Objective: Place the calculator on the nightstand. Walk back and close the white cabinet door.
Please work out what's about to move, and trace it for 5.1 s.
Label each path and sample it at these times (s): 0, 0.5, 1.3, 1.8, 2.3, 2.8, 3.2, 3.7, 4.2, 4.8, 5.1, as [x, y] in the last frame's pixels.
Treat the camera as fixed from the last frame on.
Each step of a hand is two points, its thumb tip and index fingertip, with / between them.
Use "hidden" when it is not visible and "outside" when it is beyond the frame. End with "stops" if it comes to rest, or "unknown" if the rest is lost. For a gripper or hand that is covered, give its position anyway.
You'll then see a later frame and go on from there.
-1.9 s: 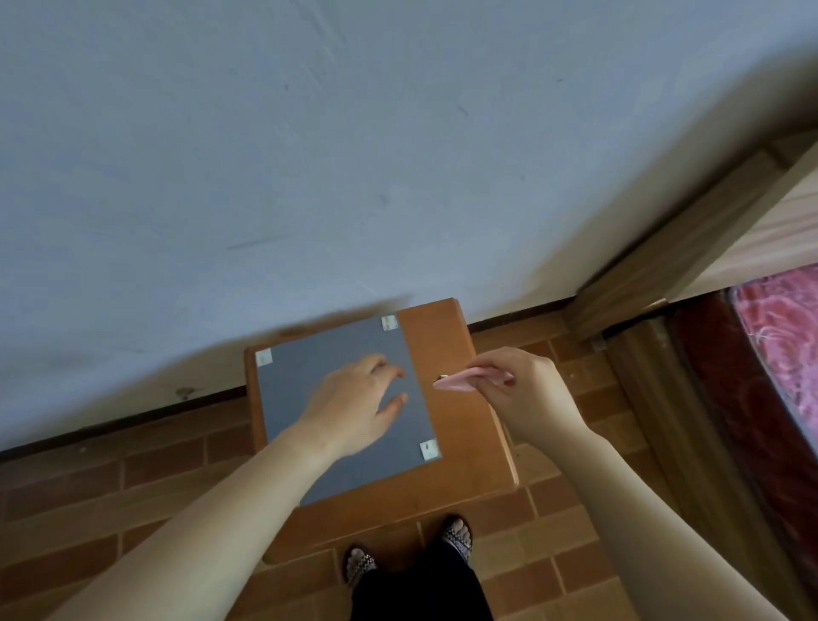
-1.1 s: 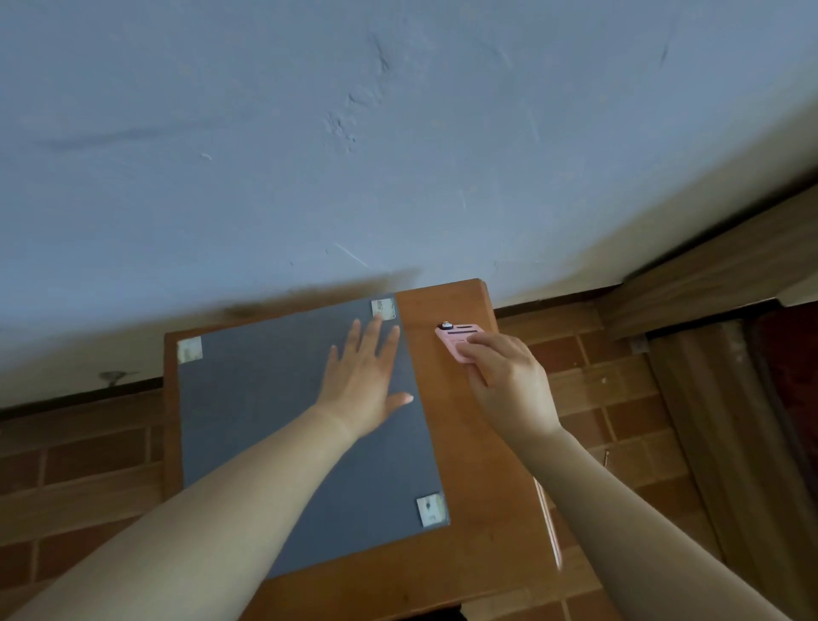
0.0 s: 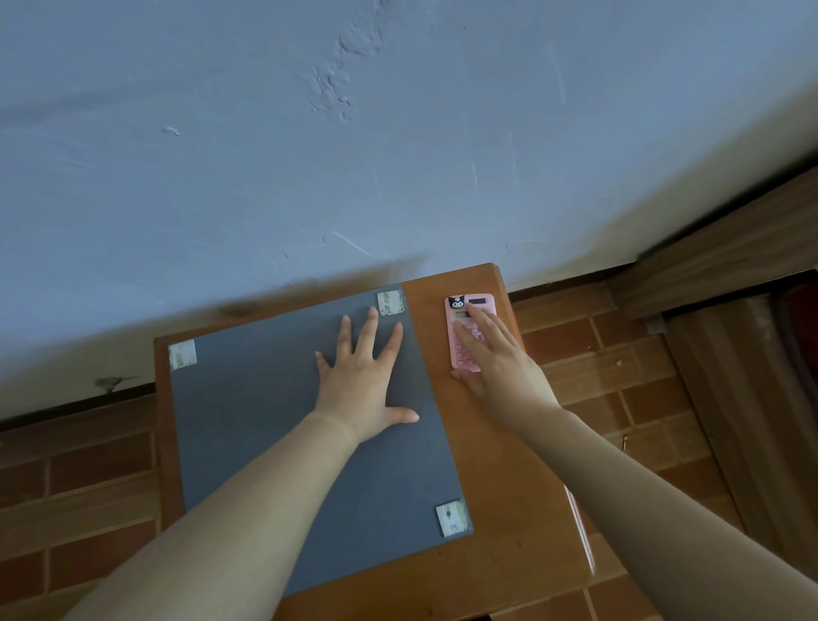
pink calculator: [470, 333] [476, 318] [472, 312] [466, 308] [475, 315] [475, 315] [475, 315] [475, 315] [475, 315] hidden hidden
left hand: [421, 413]/[398, 321] [421, 375]/[402, 302] [446, 355]/[429, 291] [447, 354]/[428, 293] [430, 364]/[414, 299] unknown
right hand: [456, 363]/[460, 317] [457, 343]/[461, 299] [461, 338]/[459, 294] [452, 332]/[452, 288] [481, 351]/[478, 296] outside/[676, 418] unknown

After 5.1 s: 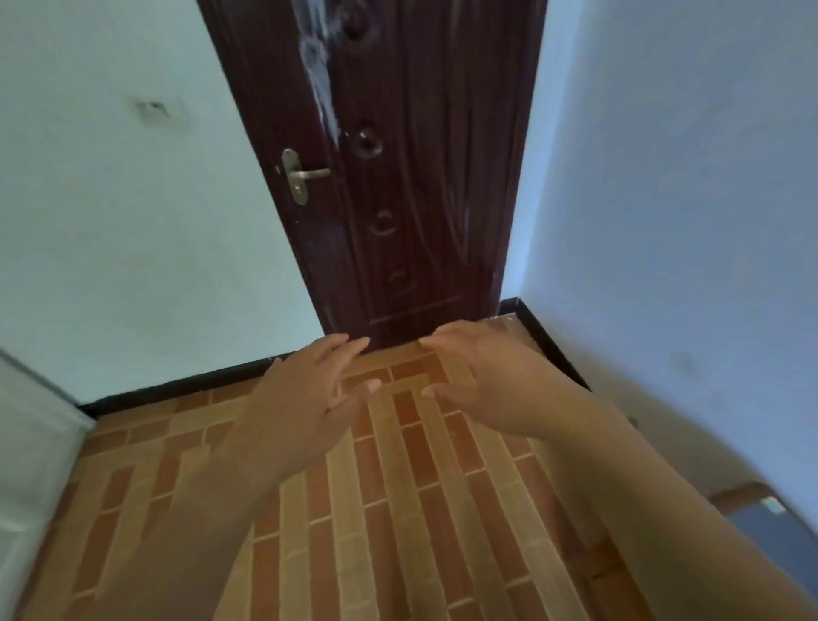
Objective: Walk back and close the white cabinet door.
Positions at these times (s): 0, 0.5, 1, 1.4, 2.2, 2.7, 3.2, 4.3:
left hand: [382, 377]/[371, 333] [57, 391]/[75, 364] outside/[2, 247] outside outside outside outside outside
right hand: [415, 385]/[409, 329] [112, 386]/[100, 346] [31, 259]/[16, 237] [0, 205]/outside outside outside outside outside

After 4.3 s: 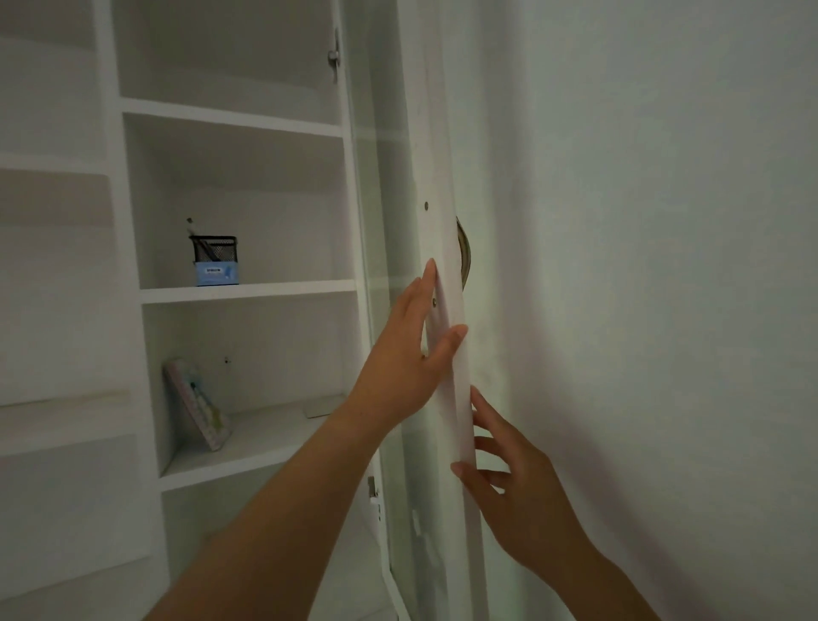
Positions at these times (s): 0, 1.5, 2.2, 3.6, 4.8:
white cabinet door with glass panel: [406, 288] [204, 286] [204, 283] [260, 291] [261, 293]
left hand: [473, 322]/[434, 257] [141, 371]/[121, 317] [133, 364]/[111, 320] [186, 444]/[169, 372] [183, 458]/[166, 375]
right hand: [449, 459]/[469, 390] [146, 492]/[161, 423] [168, 437]/[176, 371] [198, 449]/[213, 375] [200, 455]/[213, 379]

